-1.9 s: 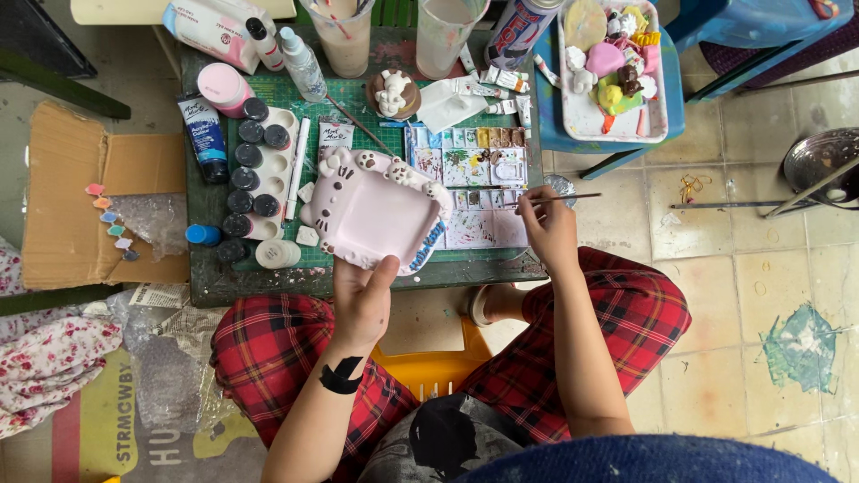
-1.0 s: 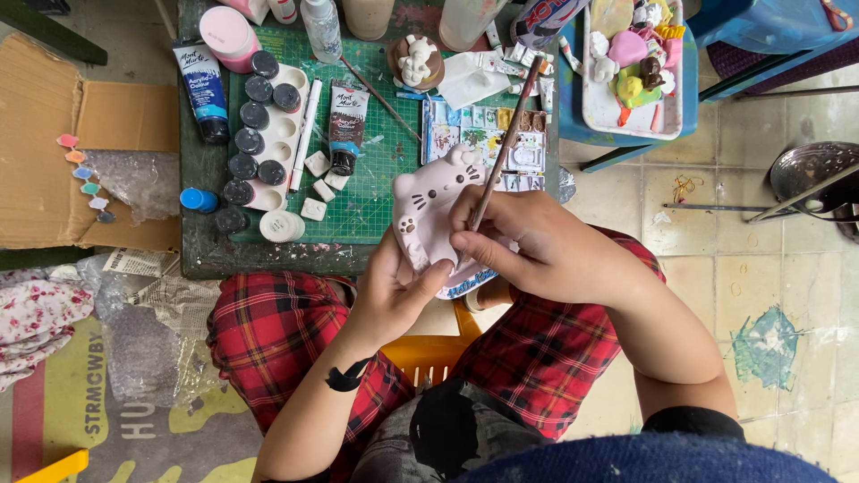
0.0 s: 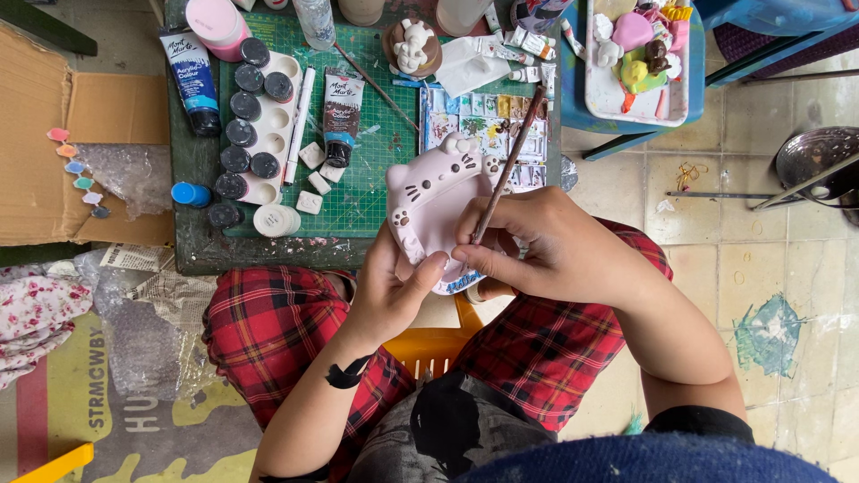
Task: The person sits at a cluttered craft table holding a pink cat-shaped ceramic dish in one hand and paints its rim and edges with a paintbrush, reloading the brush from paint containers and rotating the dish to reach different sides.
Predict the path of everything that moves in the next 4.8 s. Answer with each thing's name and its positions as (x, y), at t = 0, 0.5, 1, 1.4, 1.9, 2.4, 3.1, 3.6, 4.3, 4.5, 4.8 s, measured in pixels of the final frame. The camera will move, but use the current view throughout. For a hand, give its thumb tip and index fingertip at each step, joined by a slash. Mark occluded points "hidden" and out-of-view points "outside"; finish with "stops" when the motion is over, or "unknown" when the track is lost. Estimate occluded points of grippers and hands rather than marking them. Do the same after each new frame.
long brown paintbrush: (503, 177) (497, 181) (494, 179) (497, 179) (504, 176) (504, 178) (490, 177) stops

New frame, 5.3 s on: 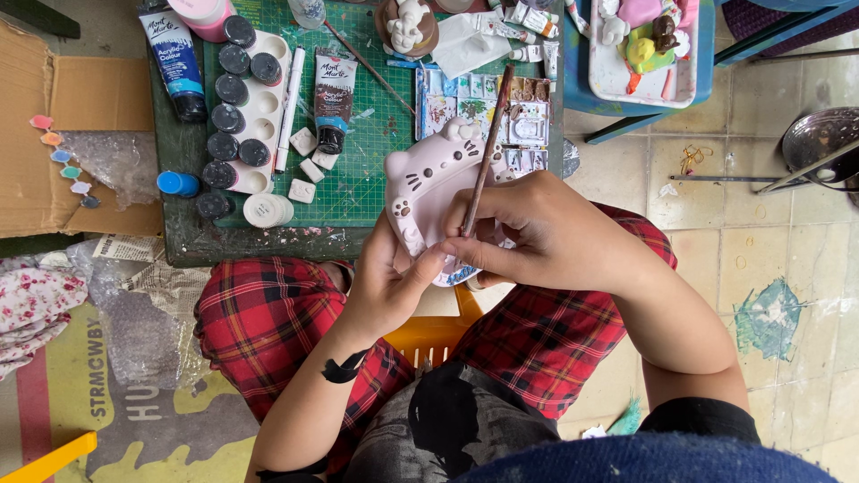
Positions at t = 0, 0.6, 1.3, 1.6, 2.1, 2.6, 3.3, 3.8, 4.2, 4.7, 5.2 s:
pink cat-shaped ceramic dish: (442, 200) (442, 200) (441, 200) (442, 200) (443, 199) (443, 200) (408, 164) (412, 160) (412, 155) (394, 167) (427, 177)
long brown paintbrush: (485, 161) (487, 160) (492, 158) (493, 159) (495, 160) (510, 151) (649, 215) (619, 223) (616, 224) (587, 224) (574, 295)
left hand: (438, 252)/(432, 197) (439, 252)/(433, 197) (438, 252)/(433, 197) (439, 251)/(433, 196) (440, 251)/(434, 198) (440, 253)/(434, 197) (420, 223)/(402, 176) (416, 216)/(404, 170) (416, 209)/(397, 156) (389, 219)/(377, 167) (433, 238)/(420, 185)
right hand: (455, 252)/(456, 243) (455, 250)/(455, 239) (456, 248)/(453, 241) (457, 248)/(454, 239) (459, 247)/(457, 238) (463, 241)/(463, 235) (627, 206)/(615, 207) (610, 214)/(597, 214) (612, 213)/(596, 215) (626, 226)/(621, 241) (526, 279)/(537, 273)

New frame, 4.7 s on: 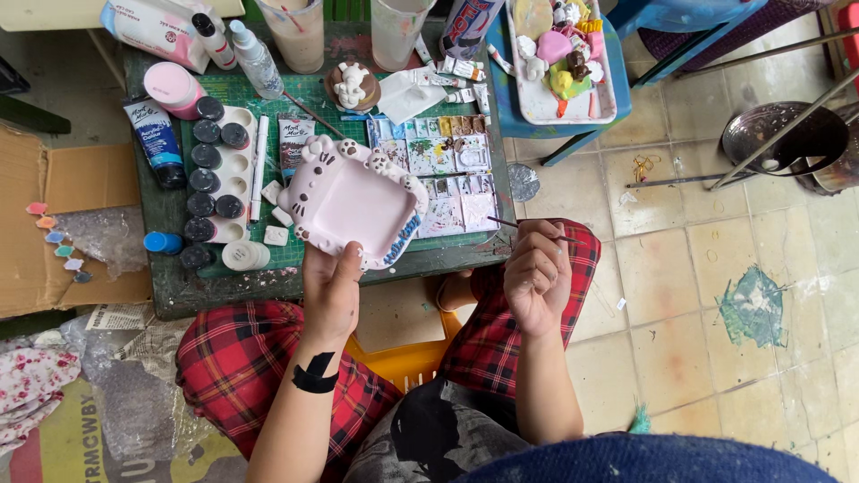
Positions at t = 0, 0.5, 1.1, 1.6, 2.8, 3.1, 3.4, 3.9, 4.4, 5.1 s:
pink cat-shaped ceramic dish: (354, 203) (383, 207) (397, 219) (398, 218) (397, 223) (397, 221) (395, 221) (393, 219) (396, 224) (397, 226)
long brown paintbrush: (530, 229) (530, 294) (514, 308) (515, 312) (519, 311) (526, 301) (520, 301) (537, 281) (529, 283) (537, 280)
left hand: (354, 249)/(340, 205) (395, 260)/(380, 215) (406, 273)/(392, 227) (406, 274)/(391, 224) (406, 278)/(396, 231) (407, 276)/(400, 231) (406, 273)/(397, 230) (407, 272)/(398, 229) (406, 277)/(395, 232) (406, 281)/(393, 236)
right hand: (563, 226)/(562, 240) (485, 286)/(496, 279) (477, 294)/(478, 286) (472, 295)/(476, 288) (473, 292)/(478, 285) (490, 283)/(490, 282) (480, 291)/(482, 286) (496, 268)/(498, 269) (477, 271)/(481, 270) (485, 264)/(490, 263)

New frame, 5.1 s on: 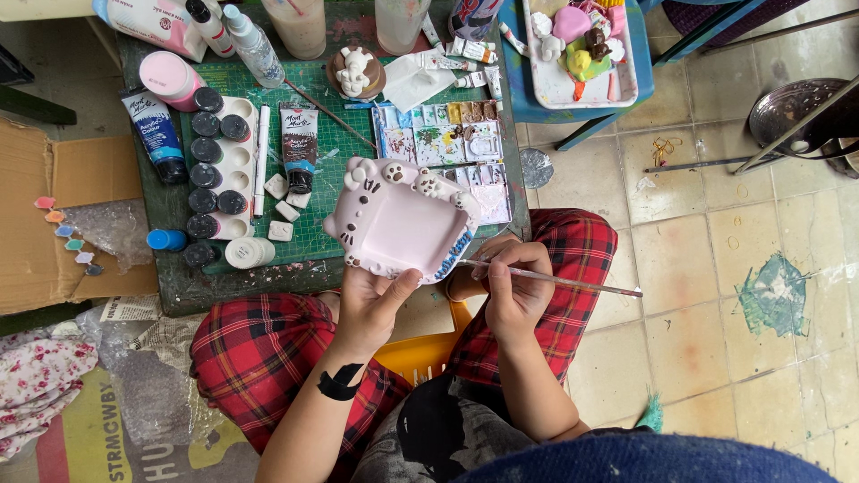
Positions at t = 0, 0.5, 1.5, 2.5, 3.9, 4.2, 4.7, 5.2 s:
pink cat-shaped ceramic dish: (404, 220) (407, 222) (418, 241) (413, 240) (414, 233) (406, 217) (401, 202) (406, 215)
long brown paintbrush: (550, 278) (592, 254) (440, 199) (430, 206) (594, 166) (612, 225) (565, 258) (540, 277)
left hand: (414, 277)/(400, 230) (410, 279)/(395, 223) (421, 297)/(404, 225) (418, 297)/(402, 229) (413, 290)/(394, 225) (406, 271)/(385, 205) (396, 252)/(383, 198) (403, 267)/(394, 216)
right hand: (496, 260)/(501, 259) (524, 245)/(531, 242) (441, 282)/(442, 268) (442, 287)/(439, 271) (537, 209)/(541, 204) (585, 210)/(580, 215) (529, 246)/(537, 244) (495, 265)/(510, 261)

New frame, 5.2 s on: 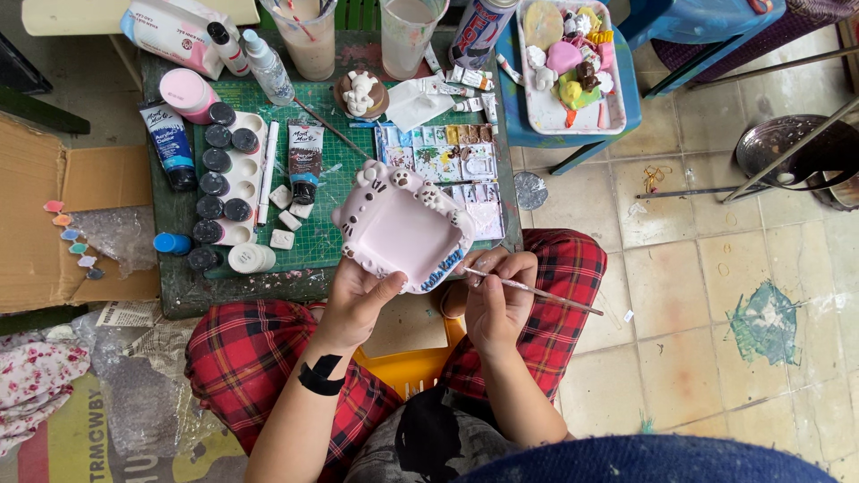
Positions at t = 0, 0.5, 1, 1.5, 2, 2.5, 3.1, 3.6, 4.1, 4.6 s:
long brown paintbrush: (532, 290) (533, 290) (537, 288) (536, 290) (537, 289) (569, 282) (539, 303) (539, 306) (538, 306) (544, 301)
left hand: (400, 278)/(393, 230) (402, 279)/(397, 232) (404, 284)/(396, 234) (403, 286)/(397, 237) (403, 286)/(398, 238) (403, 281)/(395, 232) (404, 287)/(399, 241) (407, 291)/(402, 244) stops
right hand: (488, 278)/(502, 274) (484, 274)/(500, 272) (489, 273)/(503, 273) (485, 273)/(502, 271) (488, 270)/(503, 270) (545, 252)/(546, 253) (495, 278)/(508, 276) (490, 276)/(504, 276) (490, 274)/(504, 275) (498, 274)/(517, 274)

